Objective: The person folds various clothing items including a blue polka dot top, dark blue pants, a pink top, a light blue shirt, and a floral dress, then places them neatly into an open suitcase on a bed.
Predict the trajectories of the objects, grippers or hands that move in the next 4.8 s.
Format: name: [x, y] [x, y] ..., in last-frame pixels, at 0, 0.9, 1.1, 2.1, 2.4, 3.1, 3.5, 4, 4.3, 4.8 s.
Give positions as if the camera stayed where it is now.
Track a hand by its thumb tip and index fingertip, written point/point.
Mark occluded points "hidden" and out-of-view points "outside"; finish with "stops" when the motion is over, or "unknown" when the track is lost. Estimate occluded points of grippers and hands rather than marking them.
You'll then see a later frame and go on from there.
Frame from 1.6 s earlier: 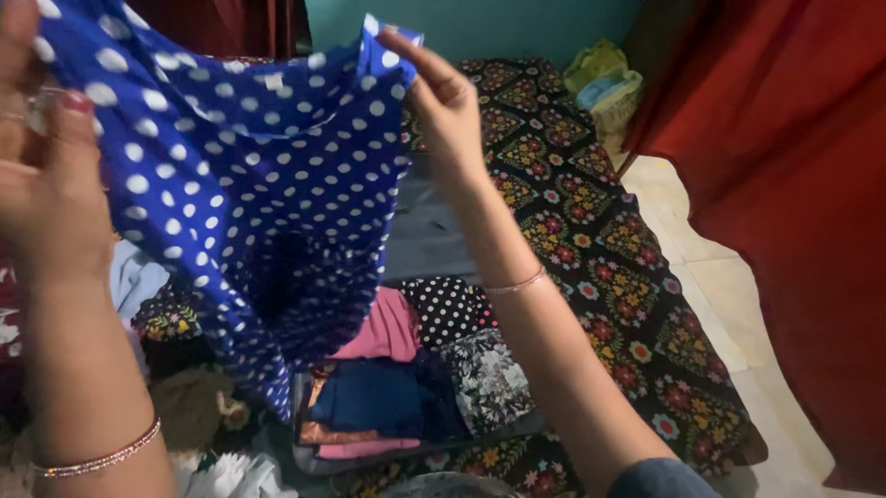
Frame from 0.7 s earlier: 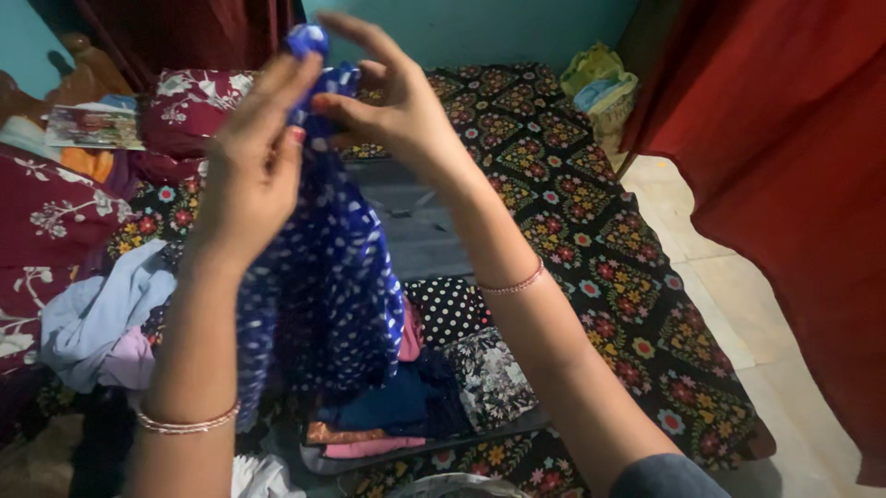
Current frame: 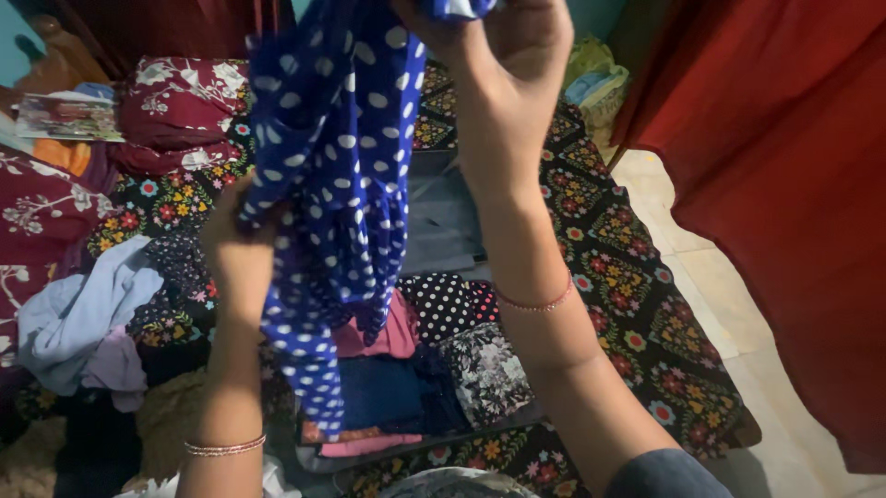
blue polka dot top: [332, 194] [399, 273] [391, 352] [361, 309] [358, 297] [372, 301] [378, 324] [300, 274] [331, 285] [381, 301]
left hand: [280, 210]/[259, 174] [308, 285]/[377, 291] [304, 273]/[388, 285] [332, 264]/[355, 262] [330, 258]/[348, 268] [340, 316]/[337, 309] [303, 310]/[356, 304] [209, 289]/[272, 250] [232, 284]/[297, 252] [348, 313]/[365, 299]
right hand: outside [437, 45]/[441, 28] [373, 207]/[367, 175] [389, 264]/[399, 204] [381, 288]/[375, 245] [379, 250]/[376, 242] [389, 230]/[396, 196] [391, 301]/[385, 257] [395, 288]/[381, 289] [422, 294]/[382, 299]

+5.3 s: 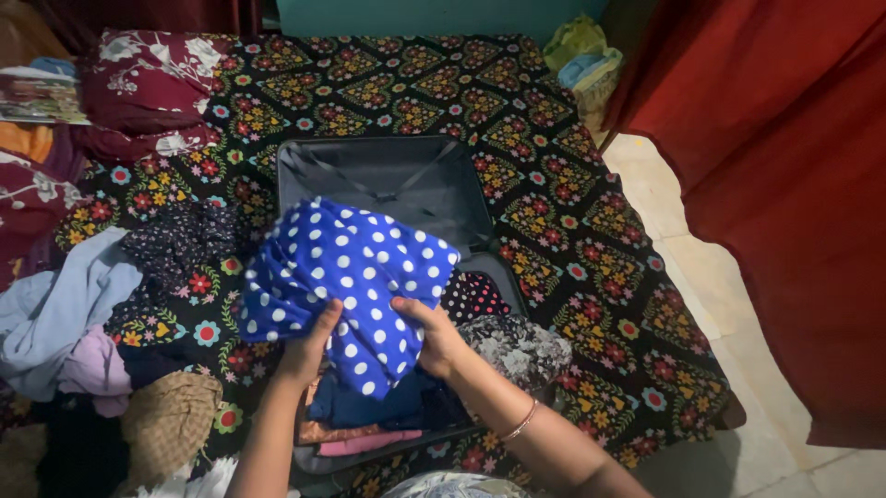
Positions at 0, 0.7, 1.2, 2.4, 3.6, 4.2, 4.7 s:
blue polka dot top: [349, 288] [325, 329] [353, 318] [388, 354] [372, 381] [363, 389] [363, 389]
left hand: [334, 304]/[330, 287] [298, 302]/[339, 281] [318, 317]/[358, 296] [307, 331]/[333, 319] [372, 432]/[364, 409] [216, 400]/[199, 391] [153, 439]/[134, 443]
right hand: [404, 303]/[392, 284] [355, 372]/[316, 341] [366, 293]/[363, 258] [400, 356]/[386, 358] [370, 438]/[351, 387] [371, 437]/[348, 383] [374, 438]/[357, 380]

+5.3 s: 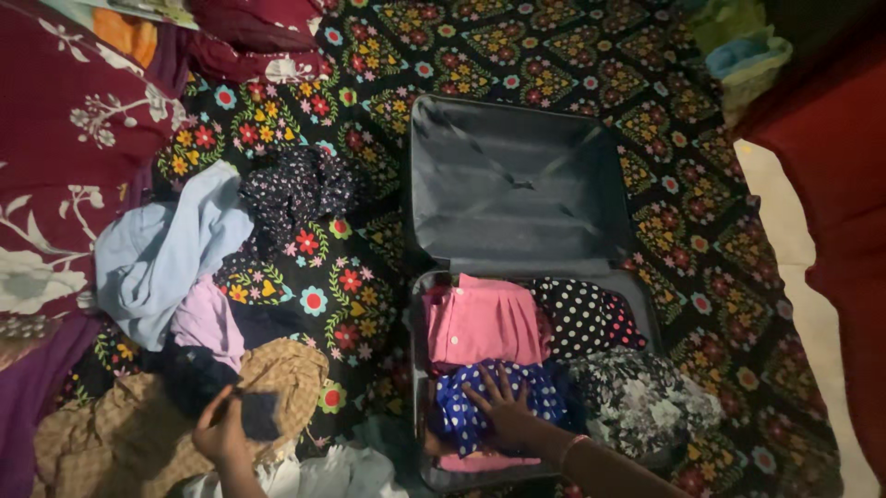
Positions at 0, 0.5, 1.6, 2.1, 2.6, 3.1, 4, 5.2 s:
dark navy pants: [215, 387] [382, 348] [661, 392] [745, 328] [648, 313] [637, 388] [707, 416] [839, 448]
light pink top: [208, 320] [283, 287] [469, 397] stops
left hand: [234, 390]/[227, 382] [334, 347]/[343, 318] [692, 397]/[665, 304] [497, 365]/[494, 352] [511, 353]/[518, 347] [541, 343]/[555, 318] [590, 378]/[588, 340] [739, 213]/[797, 155]
right hand: [481, 449]/[463, 384] [452, 414]/[451, 373] [573, 335]/[576, 300] [821, 269]/[794, 255] [881, 294]/[851, 270] [693, 291]/[652, 276] [743, 339]/[758, 330] outside

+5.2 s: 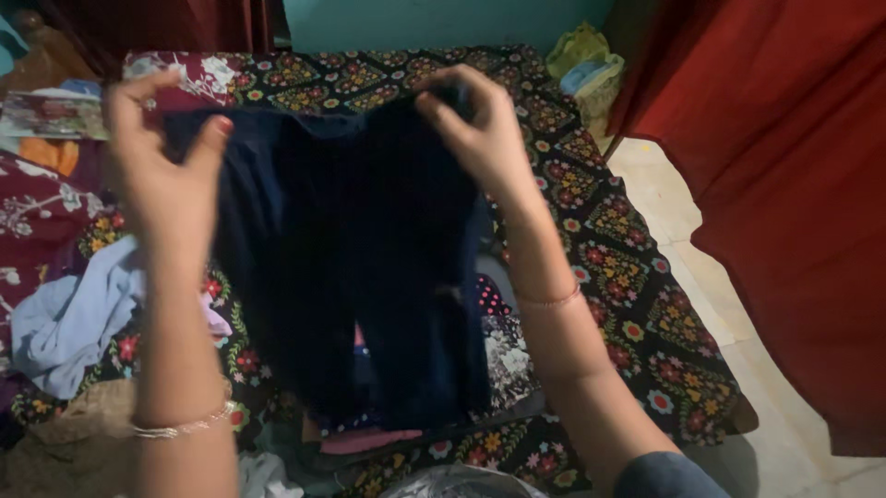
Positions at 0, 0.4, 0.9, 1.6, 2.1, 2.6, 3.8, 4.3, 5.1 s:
dark navy pants: [353, 256] [364, 279] [365, 300] [366, 202] [363, 186] [365, 193] [392, 354] [346, 326] [362, 313]
left hand: [227, 120]/[171, 71] [319, 143]/[292, 99] [338, 174]/[313, 137] [333, 245]/[314, 205] [349, 268]/[331, 245] [328, 269]/[322, 271] [376, 323]/[385, 300] [356, 311]/[363, 289] [365, 317]/[374, 298]
right hand: [417, 104]/[418, 87] [356, 190]/[326, 112] [350, 201]/[331, 117] [407, 53]/[398, 18] [400, 26]/[412, 1] [421, 32]/outside [366, 247]/[359, 233] [408, 288]/[400, 273] [420, 250]/[419, 255]

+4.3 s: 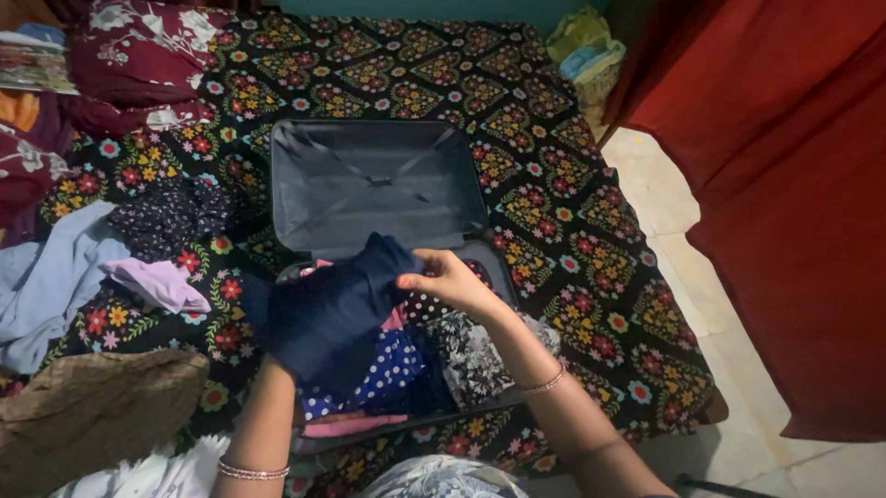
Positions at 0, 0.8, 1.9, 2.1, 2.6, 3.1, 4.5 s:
dark navy pants: [330, 315] [347, 302] [363, 269] [366, 280] [354, 289] [351, 317] [355, 336]
left hand: [340, 298]/[347, 274] [350, 305]/[359, 284] [306, 265]/[296, 259] [312, 268]/[299, 266] [284, 247]/[275, 240] [311, 390]/[317, 379] [347, 415]/[363, 369]
right hand: [399, 281]/[390, 262] [414, 241]/[413, 246] [423, 232]/[420, 199] [426, 240]/[419, 208] [414, 233]/[403, 213] [421, 345]/[408, 341] [409, 382]/[386, 358]

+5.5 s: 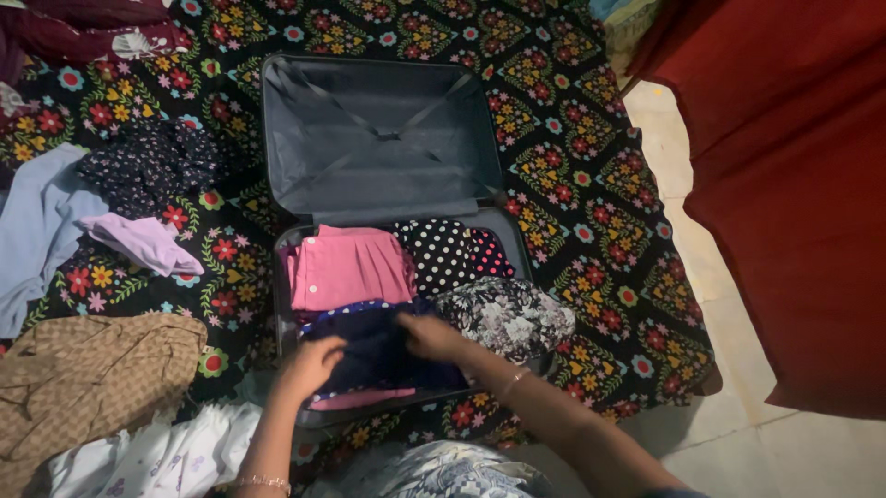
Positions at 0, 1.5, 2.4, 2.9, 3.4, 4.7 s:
dark navy pants: [374, 349] [352, 243] [357, 271] stops
left hand: [340, 355]/[342, 344] [328, 282]/[340, 254] [332, 313]/[353, 281] [323, 334]/[336, 304] [239, 407]/[238, 380] [201, 273]/[192, 264]
right hand: [411, 343]/[397, 322] [370, 279]/[354, 249] [385, 300]/[358, 275] [397, 308]/[366, 280] [404, 310]/[375, 279] [356, 351]/[336, 297]

